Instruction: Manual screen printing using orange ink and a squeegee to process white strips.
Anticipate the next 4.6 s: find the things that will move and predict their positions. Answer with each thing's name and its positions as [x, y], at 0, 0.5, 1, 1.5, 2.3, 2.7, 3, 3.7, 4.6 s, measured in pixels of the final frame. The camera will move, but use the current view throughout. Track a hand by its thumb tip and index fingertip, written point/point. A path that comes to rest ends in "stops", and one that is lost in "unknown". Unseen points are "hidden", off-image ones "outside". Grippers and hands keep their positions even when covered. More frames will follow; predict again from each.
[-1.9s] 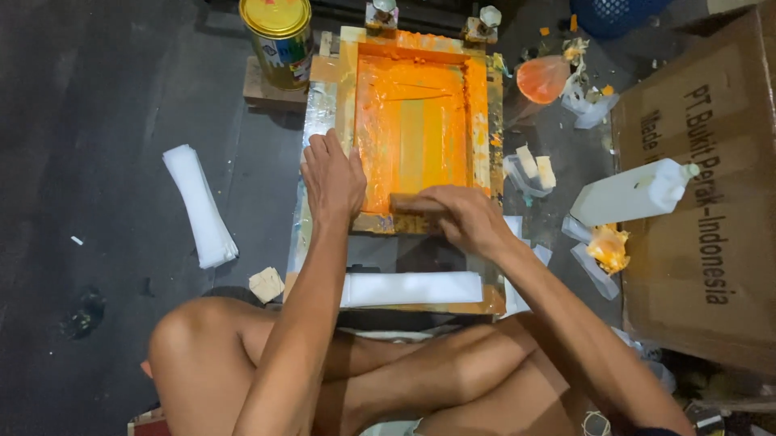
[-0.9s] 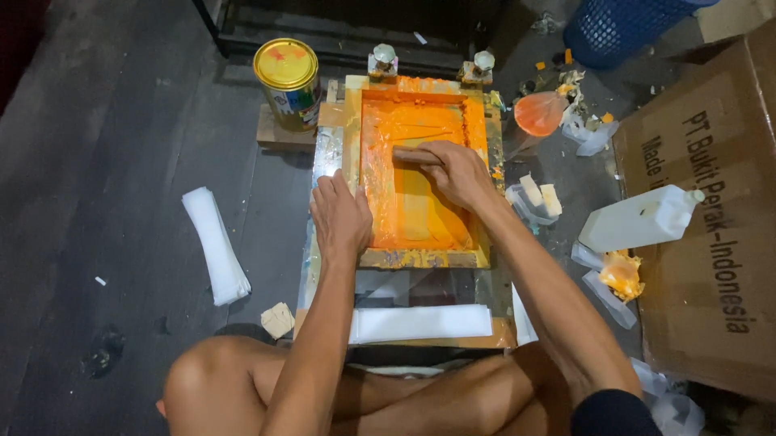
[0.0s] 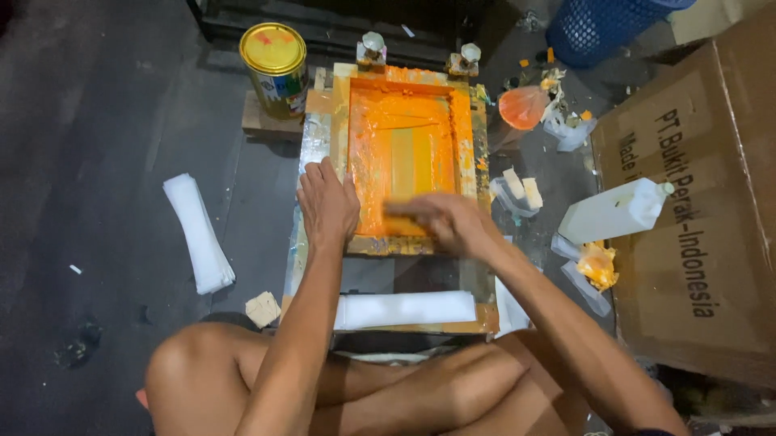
wooden squeegee: [410, 211] [397, 166] [405, 241] [408, 131] [410, 240] [405, 158] [402, 143] [412, 244] [476, 221]
left hand: [348, 175]/[330, 164] [349, 175]/[331, 164] [350, 176]/[329, 163] [349, 176]/[330, 162] [349, 175]/[329, 162] [350, 176]/[329, 163] [350, 174]/[331, 163] [347, 176]/[327, 162] [355, 213]/[329, 191]
right hand: [418, 218]/[400, 211] [417, 178]/[402, 165] [428, 240]/[412, 231] [420, 144]/[405, 131] [428, 239]/[409, 230] [429, 169]/[407, 153] [419, 154]/[402, 141] [420, 238]/[410, 234] [461, 219]/[494, 204]

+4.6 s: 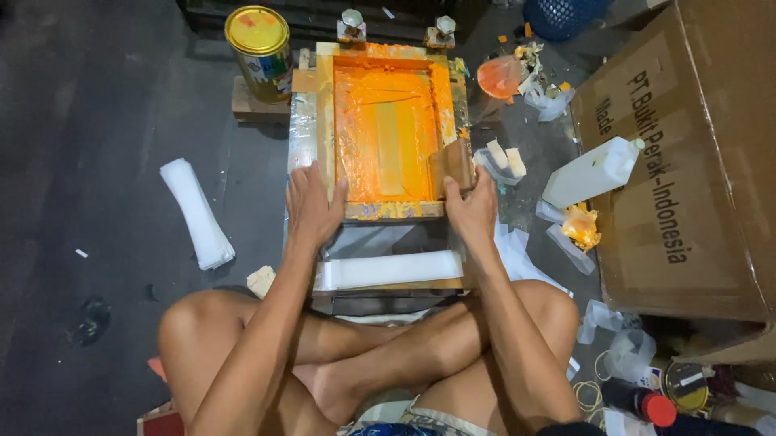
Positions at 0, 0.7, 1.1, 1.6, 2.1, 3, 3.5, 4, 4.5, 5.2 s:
wooden screen frame with orange ink: [388, 131] [395, 90] [399, 76] [399, 78] [393, 104] [387, 132] stops
translucent white strip: hidden [388, 179] [388, 179] [388, 184] [407, 241] [356, 204] [143, 202] [176, 202] [193, 210] hidden
left hand: [346, 183]/[320, 165] [336, 137]/[303, 111] [335, 109]/[300, 88] [335, 108]/[300, 89] [346, 166]/[309, 137] [276, 204]/[295, 220] [177, 205]/[202, 207] [173, 209]/[168, 215] [200, 226]/[212, 238] [204, 220]/[200, 228]
right hand: [446, 182]/[476, 168] [400, 249]/[398, 238] [396, 228]/[396, 217] [382, 235]/[390, 225] [456, 226]/[451, 220] [392, 192]/[394, 168] [223, 241]/[217, 221] [214, 231]/[216, 230] [228, 235]/[231, 233] [223, 231]/[222, 217]

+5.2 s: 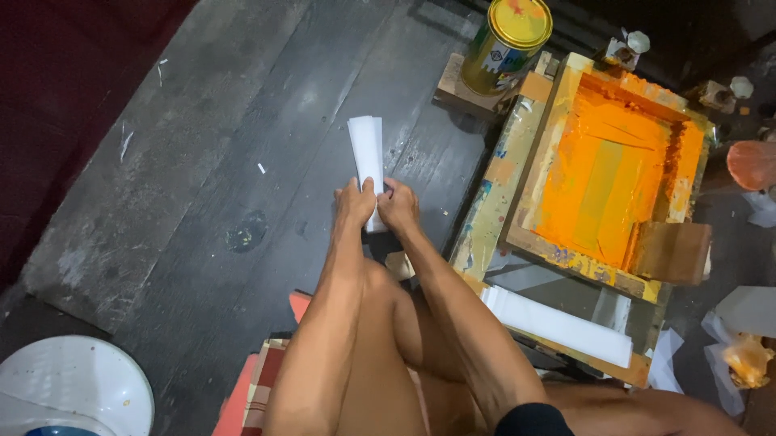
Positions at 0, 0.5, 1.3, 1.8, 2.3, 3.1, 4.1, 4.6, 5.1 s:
translucent white strip: hidden hidden hidden [551, 314] [576, 299] [576, 347] [610, 309] [625, 310] [635, 343]
left hand: [367, 177]/[353, 179] [363, 177]/[350, 178] [497, 302]/[508, 275] [527, 291]/[517, 291] [510, 251]/[512, 257] [612, 325]/[606, 324] [542, 316]/[541, 312] [551, 314]/[554, 285] [512, 247]/[498, 207]
right hand: [382, 195]/[382, 180] [391, 190]/[390, 179] [546, 316]/[552, 296] [555, 319]/[560, 300] [626, 327]/[618, 315] [634, 325]/[634, 298] [671, 302]/[669, 299] [681, 299]/[675, 282] [648, 306]/[640, 283]

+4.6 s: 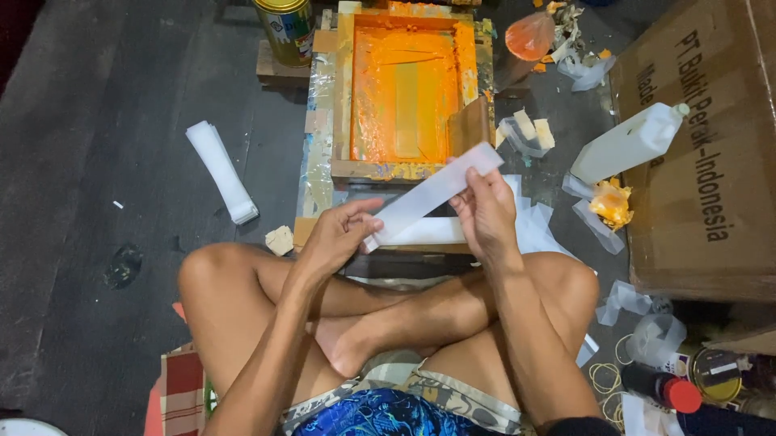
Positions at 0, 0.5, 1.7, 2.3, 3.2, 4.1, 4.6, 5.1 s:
wooden squeegee: [469, 127] [469, 127] [469, 127] [469, 127] [469, 127] [469, 127] [440, 87] [406, 72]
wooden screen frame with orange ink: [406, 92] [406, 92] [415, 30] [415, 28] [414, 37] [406, 86] stops
translucent white strip: [430, 195] [458, 221] [401, 138] [409, 133] [407, 139] hidden hidden hidden
left hand: [381, 225]/[382, 201] [351, 186]/[324, 156] [338, 71]/[319, 58] [339, 68]/[320, 56] [343, 89]/[322, 75] [360, 173]/[333, 152] [357, 101]/[337, 93] [358, 102]/[338, 95]
right hand: [472, 168]/[468, 157] [455, 186]/[454, 171] [396, 198]/[403, 192] [399, 195]/[403, 171] [407, 201]/[408, 183] [434, 186]/[436, 172] [433, 100]/[443, 97] [407, 80]/[394, 72]

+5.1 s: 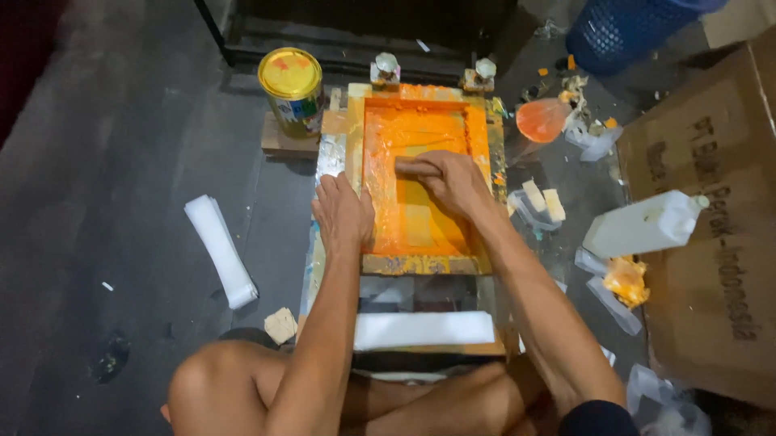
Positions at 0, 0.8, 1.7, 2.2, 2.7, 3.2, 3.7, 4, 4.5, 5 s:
wooden squeegee: [418, 168] [430, 272] [422, 262] [420, 205] [411, 243] [424, 269] [422, 160] [424, 214] [432, 274] [419, 171]
right hand: [419, 175]/[406, 166] [434, 259]/[421, 255] [437, 254]/[418, 249] [430, 213]/[409, 206] [421, 235]/[407, 238] [436, 251]/[422, 244] [431, 165]/[416, 154] [430, 209]/[412, 204] [437, 260]/[423, 253] [425, 174]/[414, 164]

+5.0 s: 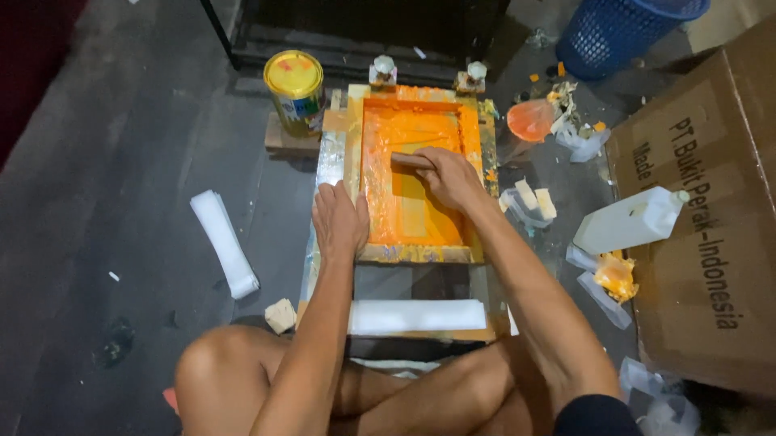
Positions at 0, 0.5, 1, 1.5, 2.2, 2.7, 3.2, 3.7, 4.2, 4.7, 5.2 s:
wooden squeegee: [413, 161] [415, 242] [416, 159] [413, 224] [416, 198] [414, 183] [417, 238] [413, 151] [416, 238] [417, 225] [412, 168]
right hand: [420, 169]/[410, 160] [428, 248]/[412, 242] [423, 172]/[413, 161] [424, 229]/[410, 220] [428, 204]/[414, 196] [423, 190]/[414, 179] [432, 243]/[417, 234] [423, 157]/[413, 148] [431, 240]/[418, 236] [427, 232]/[411, 225] [421, 175]/[411, 166]

